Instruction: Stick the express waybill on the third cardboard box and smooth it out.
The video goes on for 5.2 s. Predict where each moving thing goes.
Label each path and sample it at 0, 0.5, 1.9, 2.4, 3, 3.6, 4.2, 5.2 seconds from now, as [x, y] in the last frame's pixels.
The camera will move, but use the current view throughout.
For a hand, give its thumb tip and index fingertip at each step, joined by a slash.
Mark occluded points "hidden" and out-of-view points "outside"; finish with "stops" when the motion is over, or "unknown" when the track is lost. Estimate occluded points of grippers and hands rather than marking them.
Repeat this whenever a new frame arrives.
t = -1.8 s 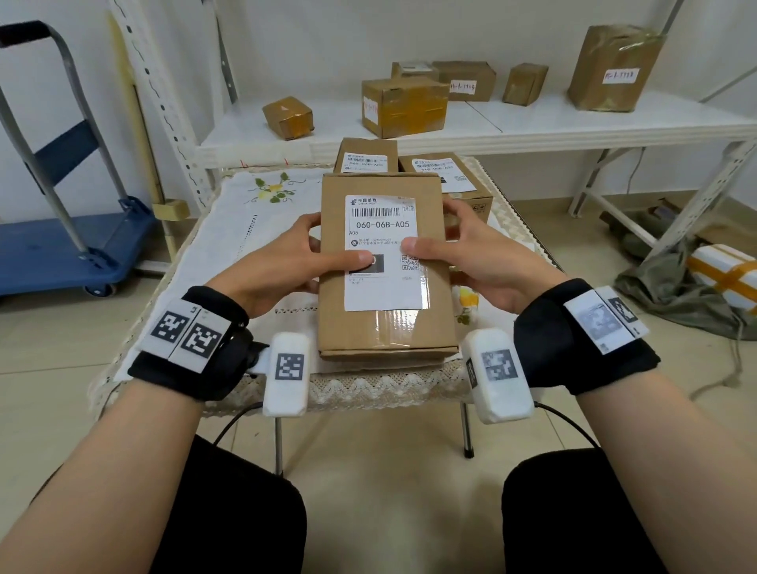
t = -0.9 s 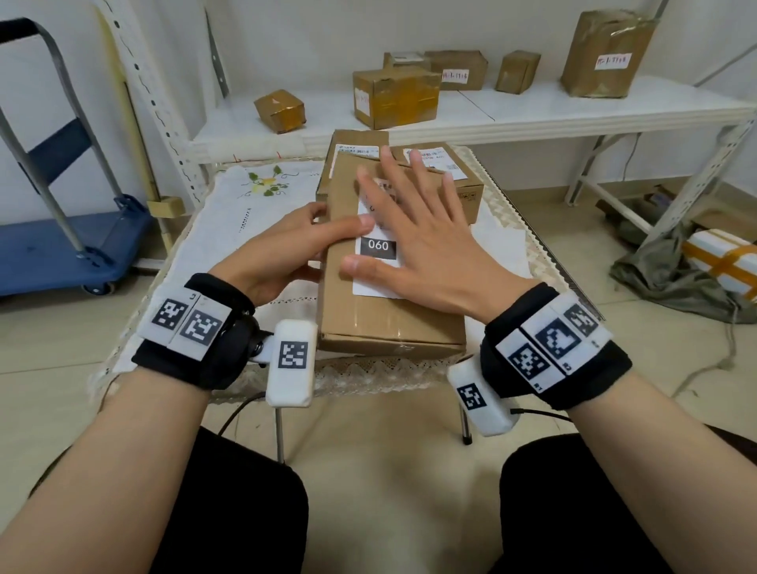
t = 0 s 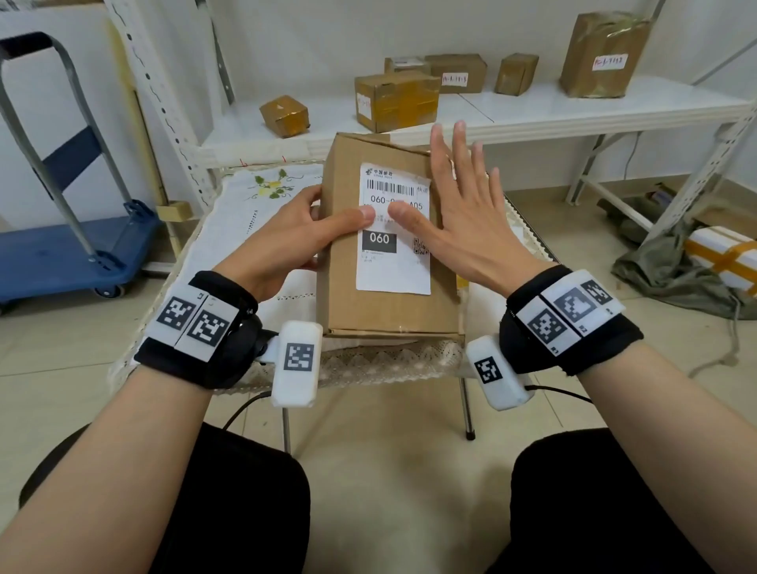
flat cardboard box with white waybill: [392, 237] [402, 226] [402, 219] [401, 238] [394, 259] [400, 265] [404, 249] [431, 215]
left hand: [374, 211]/[346, 188] [387, 203]/[358, 180] [379, 198]/[360, 182] [382, 183]/[311, 129] [444, 228]/[401, 125] [439, 226]/[387, 128] [452, 243]/[390, 133] [465, 288]/[420, 182]
right hand: [390, 203]/[437, 127] [368, 184]/[413, 114] [423, 134]/[501, 106] [421, 175]/[439, 169] [411, 161]/[428, 154] [416, 168]/[424, 163] [430, 159]/[441, 162] [485, 137]/[495, 154]

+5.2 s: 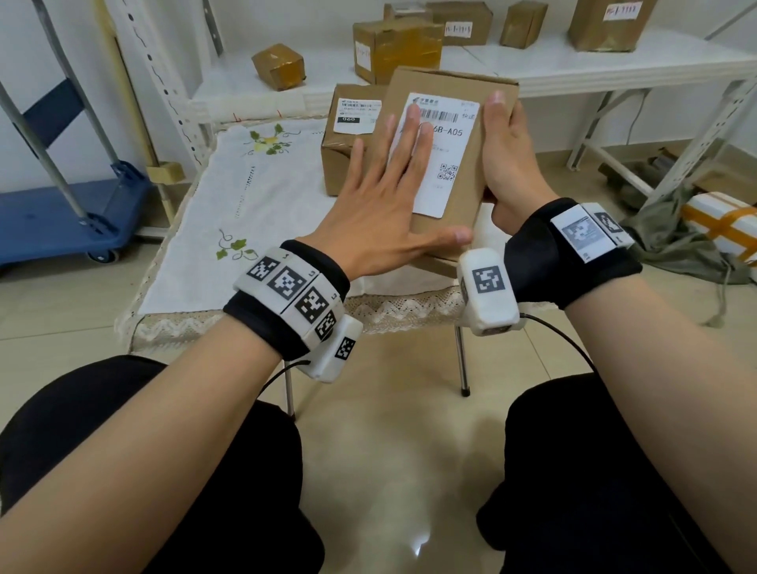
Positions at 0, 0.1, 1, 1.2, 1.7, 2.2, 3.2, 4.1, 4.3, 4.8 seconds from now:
flat cardboard box with white waybill: [435, 166] [445, 160] [412, 171] [413, 166] [406, 158] [401, 154] [408, 121] [386, 118] [396, 122] [376, 114]
left hand: [471, 233]/[427, 127] [475, 239]/[434, 133] [484, 217]/[439, 117] [486, 220]/[445, 121] [387, 131]/[378, 139] [379, 118]/[374, 148] [387, 92]/[362, 110] [368, 91]/[351, 111] [384, 100]/[356, 117] [355, 89]/[340, 113]
right hand: [495, 78]/[502, 102] [508, 79]/[513, 105] [471, 92]/[499, 99] [481, 83]/[494, 103] [470, 91]/[470, 104] [393, 116]/[452, 49] [377, 134]/[434, 54] [337, 183]/[391, 80] [359, 140]/[433, 36] [324, 205]/[386, 89]

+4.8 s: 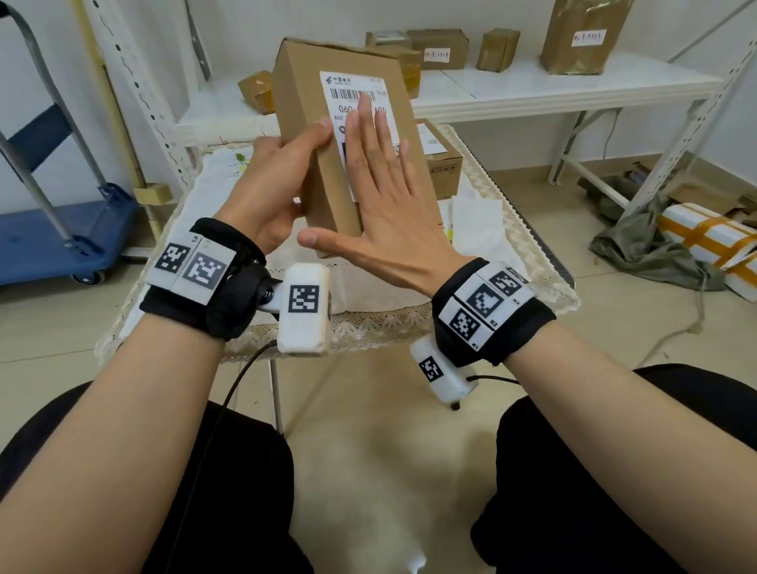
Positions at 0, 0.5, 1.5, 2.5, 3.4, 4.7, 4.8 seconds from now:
flat cardboard box with white waybill: [352, 140] [335, 136] [351, 143] [344, 169] [353, 179] [381, 193] [376, 190]
left hand: [330, 118]/[318, 138] [310, 114]/[309, 131] [300, 119]/[323, 137] [345, 123]/[256, 44] [277, 82]/[194, 52] [370, 132]/[339, 121] [365, 133]/[338, 122]
right hand: [302, 227]/[360, 117] [321, 216]/[382, 119] [386, 123]/[402, 129] [372, 133]/[396, 117] [396, 142]/[403, 133] [373, 121]/[428, 49] [387, 125]/[439, 55]

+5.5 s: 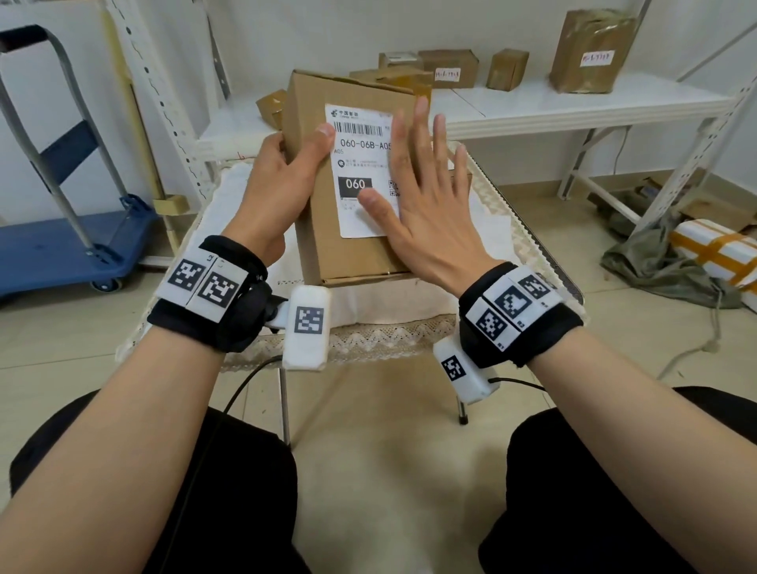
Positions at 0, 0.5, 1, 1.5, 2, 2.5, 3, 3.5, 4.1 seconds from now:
flat cardboard box with white waybill: [358, 178] [360, 178] [341, 177] [346, 163] [357, 180] [361, 176] [390, 154] [326, 142] [251, 160]
left hand: [327, 123]/[311, 134] [327, 125]/[308, 137] [310, 120]/[300, 145] [311, 111]/[311, 132] [373, 134]/[301, 78] [359, 152]/[304, 94] [342, 151]/[299, 143] [299, 176]/[301, 184] [232, 175]/[226, 180]
right hand: [364, 189]/[404, 118] [358, 189]/[403, 113] [351, 198]/[385, 120] [382, 168]/[431, 107] [394, 160]/[436, 143] [396, 159]/[445, 138] [424, 126]/[445, 139] [371, 166]/[378, 169] [298, 177]/[298, 189]

